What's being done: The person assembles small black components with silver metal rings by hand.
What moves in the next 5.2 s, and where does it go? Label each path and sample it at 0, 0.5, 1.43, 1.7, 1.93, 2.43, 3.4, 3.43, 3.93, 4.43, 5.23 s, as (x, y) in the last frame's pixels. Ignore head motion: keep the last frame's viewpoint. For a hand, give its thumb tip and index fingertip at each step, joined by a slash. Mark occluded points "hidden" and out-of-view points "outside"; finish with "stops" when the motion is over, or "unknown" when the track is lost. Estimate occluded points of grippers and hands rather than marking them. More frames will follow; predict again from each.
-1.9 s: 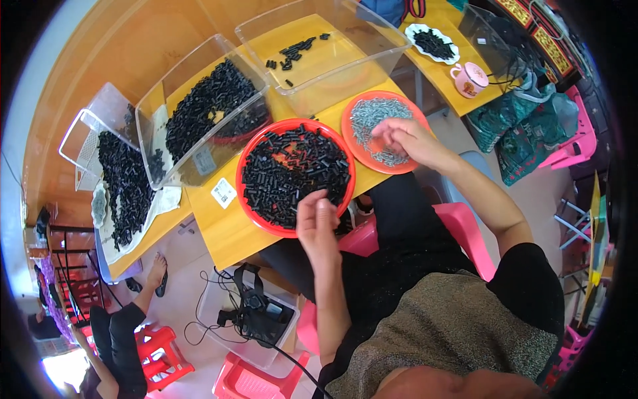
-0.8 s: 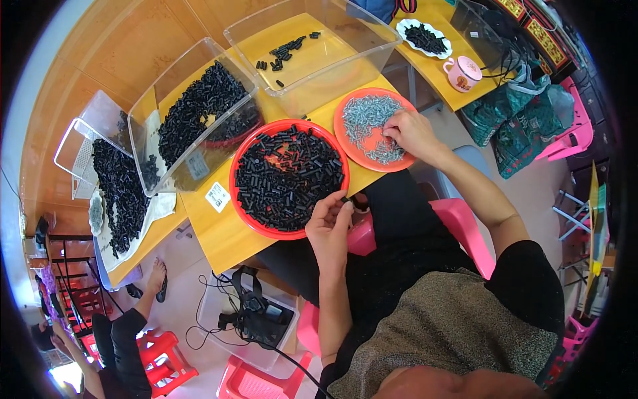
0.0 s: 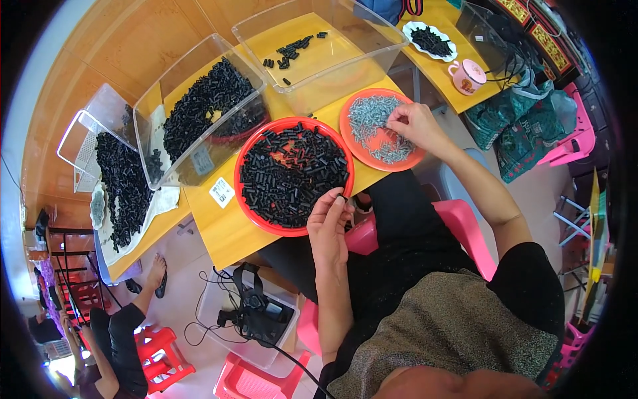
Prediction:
small black plastic tube: (340, 196) (339, 196) (339, 194) (338, 190) (328, 197) (326, 196) (314, 198) (314, 198) (321, 199) (324, 203) (326, 203)
left hand: (338, 200)/(338, 189) (333, 199)/(333, 189) (332, 198)/(331, 187) (331, 198)/(331, 187) (318, 201)/(321, 189) (314, 201)/(317, 190) (305, 203)/(305, 191) (306, 203)/(305, 191) (315, 202)/(311, 188) (320, 205)/(314, 190) (320, 207)/(316, 192)
right hand: (393, 125)/(394, 124) (394, 132)/(397, 131) (352, 195)/(350, 187) (349, 193)/(345, 183) (322, 174)/(322, 170) (286, 150)/(291, 147) (330, 193)/(321, 186) (330, 196)/(321, 188) (338, 202)/(329, 187) (340, 206)/(330, 189) (342, 208)/(335, 189)

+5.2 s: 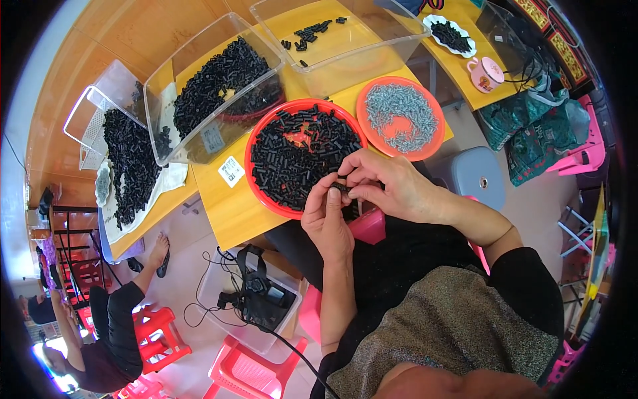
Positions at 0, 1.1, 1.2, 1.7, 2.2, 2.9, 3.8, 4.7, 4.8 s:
small black plastic tube: (340, 188) (352, 188) (354, 187) (373, 194) (371, 196) hidden hidden hidden hidden
small black plastic tube: hidden hidden hidden hidden hidden hidden (312, 143) (338, 181) (338, 181)
left hand: (333, 190)/(330, 175) (342, 187)/(344, 174) (345, 186)/(351, 178) (366, 190)/(378, 192) (362, 189)/(366, 173) (345, 184)/(359, 172) (336, 182)/(340, 172) (328, 184)/(331, 172) (329, 184)/(332, 172)
right hand: (356, 193)/(350, 173) (365, 201)/(352, 179) (367, 202)/(356, 179) (382, 207)/(385, 181) (374, 207)/(371, 183) (335, 48)/(349, 42) (320, 143)/(323, 139) (401, 128)/(402, 127) (402, 129)/(403, 128)

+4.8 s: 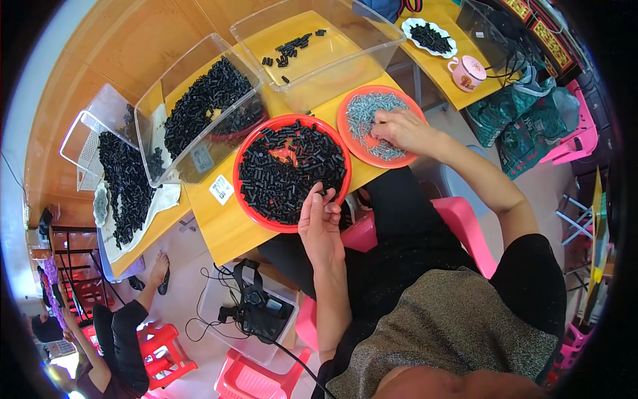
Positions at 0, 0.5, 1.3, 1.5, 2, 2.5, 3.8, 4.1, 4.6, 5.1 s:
small black plastic tube: (322, 194) (326, 193) (329, 195) (323, 194) (318, 194) (306, 196) (316, 202) (315, 208) (321, 204) (322, 206)
small black plastic insert: hidden hidden hidden hidden hidden (302, 168) (323, 203) (325, 204) (328, 205) (330, 209)
left hand: (313, 197)/(316, 185) (317, 196)/(322, 186) (320, 196)/(328, 189) (312, 197)/(320, 190) (307, 198)/(315, 188) (298, 199)/(305, 190) (308, 202)/(316, 198) (308, 208)/(314, 203) (309, 204)/(321, 200) (314, 204)/(322, 201)
right hand: (384, 137)/(385, 135) (375, 150)/(378, 145) (339, 195)/(342, 186) (324, 182)/(325, 176) (292, 156)/(292, 156) (311, 173)/(310, 167) (330, 202)/(333, 186) (329, 206)/(333, 192) (336, 203)/(332, 200) (338, 207)/(339, 197)

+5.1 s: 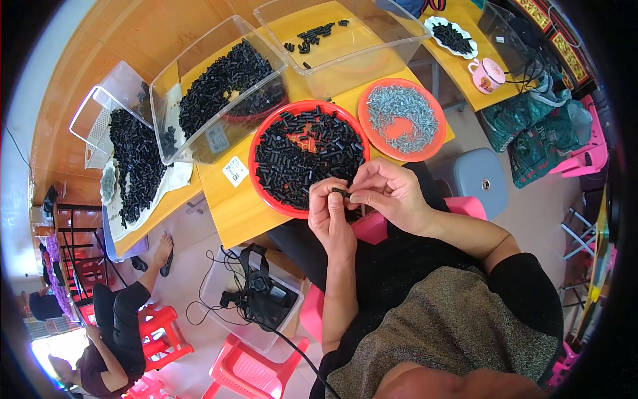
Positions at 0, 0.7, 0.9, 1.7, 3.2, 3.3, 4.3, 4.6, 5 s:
left hand: (332, 190)/(340, 188) (337, 189)/(347, 183) (336, 190)/(346, 183) (345, 188)/(357, 188) (376, 189)/(373, 175) (377, 190)/(373, 176) (338, 181)/(347, 175) (324, 184)/(319, 174) (335, 183)/(336, 174)
right hand: (356, 194)/(358, 184) (361, 193)/(371, 180) (362, 192)/(373, 182) (361, 191)/(372, 180) (383, 202)/(386, 179) (383, 202)/(387, 179) (308, 136)/(311, 131) (307, 147)/(311, 140) (353, 186)/(347, 178)

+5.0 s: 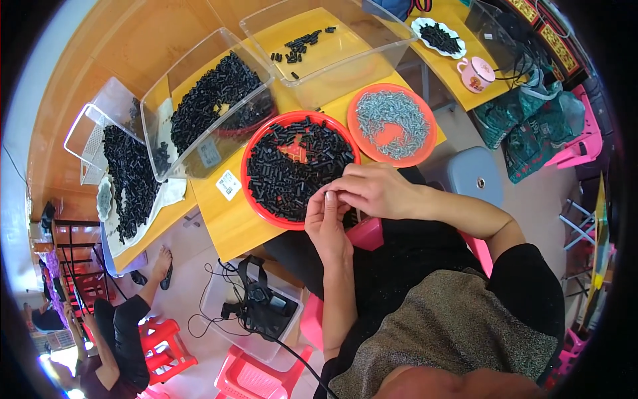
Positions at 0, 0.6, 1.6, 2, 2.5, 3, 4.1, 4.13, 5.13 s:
small black plastic tube: hidden (330, 193) (338, 192) (340, 192) (325, 191) (328, 190) (342, 222) (343, 223) (337, 227)
small black plastic insert: hidden hidden hidden hidden hidden hidden (339, 195) (341, 200) (347, 231)
left hand: (328, 193)/(328, 185) (324, 195)/(326, 179) (331, 195)/(335, 181) (333, 195)/(339, 181) (317, 196)/(322, 182) (319, 194)/(325, 180) (334, 228)/(341, 213) (334, 228)/(341, 212) (328, 230)/(334, 209)
right hand: (345, 196)/(339, 188) (384, 137)/(385, 134) (354, 190)/(347, 180) (350, 194)/(345, 176) (308, 139)/(312, 135) (304, 146)/(307, 139) (349, 197)/(341, 191) (350, 202)/(342, 196) (354, 237)/(350, 229)

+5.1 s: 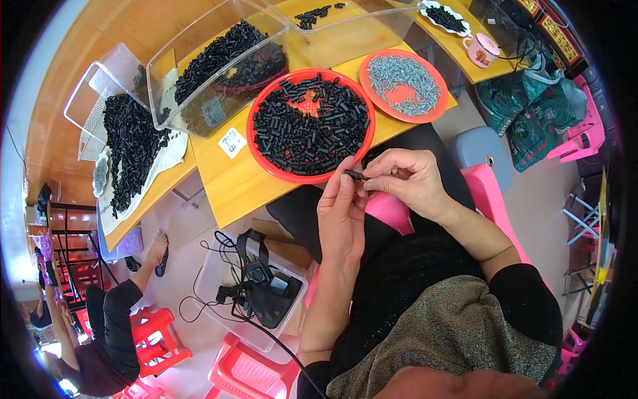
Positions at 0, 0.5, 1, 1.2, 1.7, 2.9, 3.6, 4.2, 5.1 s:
small black plastic tube: (353, 175) (352, 175) (353, 179) (354, 180) (355, 180) (385, 192) (384, 166) hidden hidden
left hand: (344, 178)/(349, 158) (342, 177)/(348, 161) (347, 176)/(356, 169) (347, 175)/(357, 169) (348, 177)/(359, 172) (380, 184)/(392, 184) (402, 196)/(382, 162) (396, 190)/(387, 168) (387, 188)/(380, 169)
right hand: (372, 186)/(368, 176) (368, 182)/(366, 178) (370, 185)/(368, 180) (370, 187)/(369, 181) (368, 190)/(371, 183) (390, 198)/(397, 169) (385, 176)/(397, 156) (330, 89)/(327, 88) (306, 100)/(303, 97)

